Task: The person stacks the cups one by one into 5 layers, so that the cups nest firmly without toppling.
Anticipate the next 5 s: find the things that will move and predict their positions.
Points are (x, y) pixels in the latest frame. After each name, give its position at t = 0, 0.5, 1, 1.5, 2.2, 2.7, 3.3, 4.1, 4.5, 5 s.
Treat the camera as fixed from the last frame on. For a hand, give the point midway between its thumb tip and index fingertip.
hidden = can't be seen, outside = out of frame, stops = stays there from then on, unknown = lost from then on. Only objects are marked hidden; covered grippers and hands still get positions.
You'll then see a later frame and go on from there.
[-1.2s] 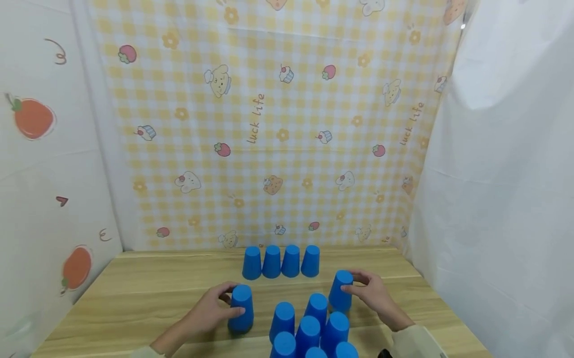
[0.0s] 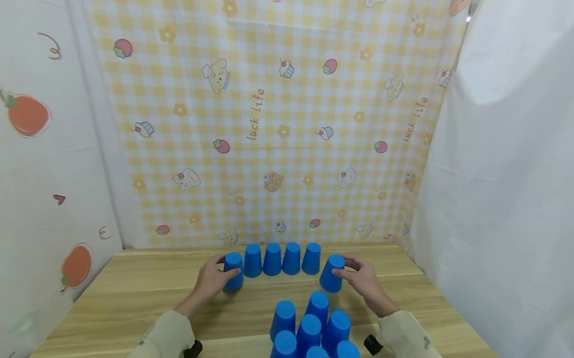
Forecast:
blue plastic cup: (333, 273) (329, 269) (328, 265) (325, 260) (318, 254) (317, 251) (311, 243) (308, 238) stops
left hand: (229, 264) (228, 259) (227, 255) (227, 257) (222, 260) (228, 266) (248, 278) (283, 307) (281, 312) (282, 314)
right hand: (333, 265) (330, 261) (328, 256) (324, 250) (318, 245) (318, 242) (311, 235) (309, 231) (305, 228) (304, 229)

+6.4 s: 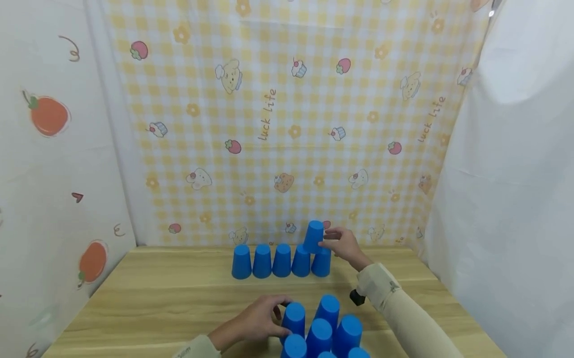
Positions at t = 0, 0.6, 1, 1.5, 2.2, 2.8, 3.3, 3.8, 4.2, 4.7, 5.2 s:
blue plastic cup: (293, 319) (293, 318) (289, 314) (286, 289) (287, 268) (286, 255) (290, 245) (292, 240) stops
left hand: (291, 323) (291, 320) (287, 311) (282, 286) (282, 262) (282, 249) (285, 239) stops
right hand: (320, 238) (325, 260) (326, 272) (329, 286) (330, 297) (330, 301) (329, 305) unknown

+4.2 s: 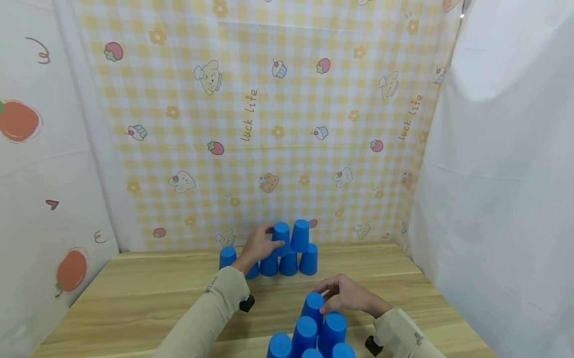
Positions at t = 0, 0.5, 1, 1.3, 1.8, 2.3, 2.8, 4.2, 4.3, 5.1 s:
blue plastic cup: (313, 306) (313, 307) (312, 307) (311, 306) (311, 306) (310, 306) (308, 305) (298, 284) (297, 283) (289, 272)
blue plastic cup: (279, 347) (279, 347) (279, 347) (279, 347) (279, 347) (279, 347) (279, 347) (279, 349) (278, 348) (268, 341)
left hand: (276, 236) (274, 233) (272, 236) (270, 239) (264, 249) (272, 274) (276, 306) (275, 347) (274, 346) (267, 333)
right hand: (313, 304) (313, 304) (311, 304) (311, 304) (310, 305) (310, 305) (309, 305) (297, 274) (296, 273) (289, 263)

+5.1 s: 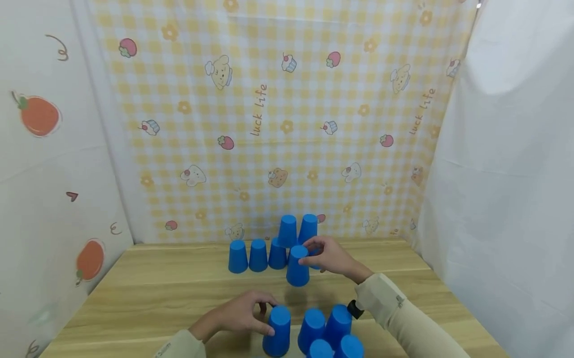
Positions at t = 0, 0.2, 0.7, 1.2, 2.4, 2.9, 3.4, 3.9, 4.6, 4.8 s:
blue plastic cup: (298, 266) (294, 264) (277, 255) (271, 248) (263, 233) stops
blue plastic cup: (277, 331) (276, 325) (269, 300) (259, 284) (242, 233) stops
left hand: (276, 323) (274, 316) (264, 293) (253, 277) (236, 229) (234, 225) (235, 227) (229, 235) (257, 283) (261, 295)
right hand: (297, 257) (292, 255) (276, 246) (268, 237) (261, 224) (261, 224) (264, 220) (266, 222) (291, 257) (298, 266)

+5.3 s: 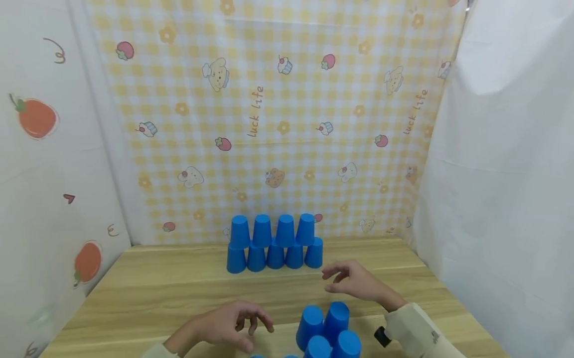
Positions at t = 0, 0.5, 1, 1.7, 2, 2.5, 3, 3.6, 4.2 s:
blue plastic cup: (336, 319) (336, 319) (336, 319) (333, 312) (330, 298) (322, 273) (317, 251) (309, 229) (301, 214)
blue plastic cup: (257, 356) (257, 356) (259, 350) (263, 341) (264, 334) (270, 308) (265, 272) (267, 253) (264, 245)
left hand: (261, 337) (259, 357) outside (258, 346) (262, 332) (267, 300) (262, 270) (261, 252) (259, 243)
right hand: (321, 282) (341, 303) (340, 317) (335, 308) (332, 295) (323, 272) (320, 251) (311, 228) (302, 211)

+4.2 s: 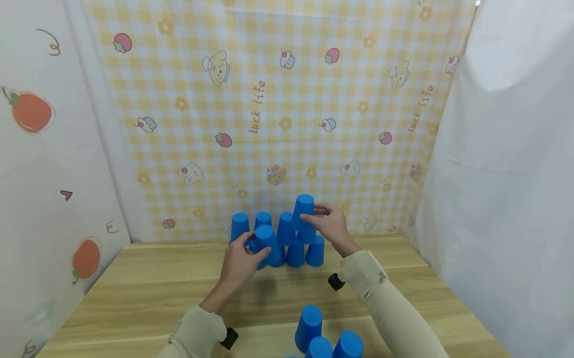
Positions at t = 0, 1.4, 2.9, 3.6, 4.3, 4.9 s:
blue plastic cup: (265, 245) (271, 205) stops
left hand: (260, 242) (266, 200) (268, 199) (258, 215) (277, 268) (295, 341)
right hand: (304, 210) (297, 200) (310, 235) (309, 257) (308, 288) (305, 302)

